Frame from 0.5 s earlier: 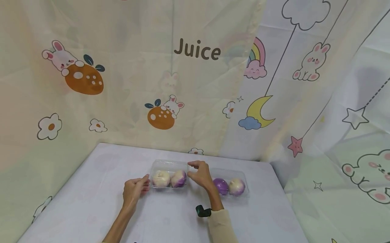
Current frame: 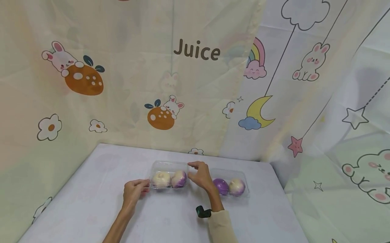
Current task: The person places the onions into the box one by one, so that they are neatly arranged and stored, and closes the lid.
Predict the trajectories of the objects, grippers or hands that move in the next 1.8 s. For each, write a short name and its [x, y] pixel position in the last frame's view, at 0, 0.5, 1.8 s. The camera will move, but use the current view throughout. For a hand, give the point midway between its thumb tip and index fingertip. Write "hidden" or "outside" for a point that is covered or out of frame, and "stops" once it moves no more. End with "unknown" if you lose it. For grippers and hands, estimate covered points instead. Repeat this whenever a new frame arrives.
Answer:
right hand: [190, 170] [194, 170] [190, 190]

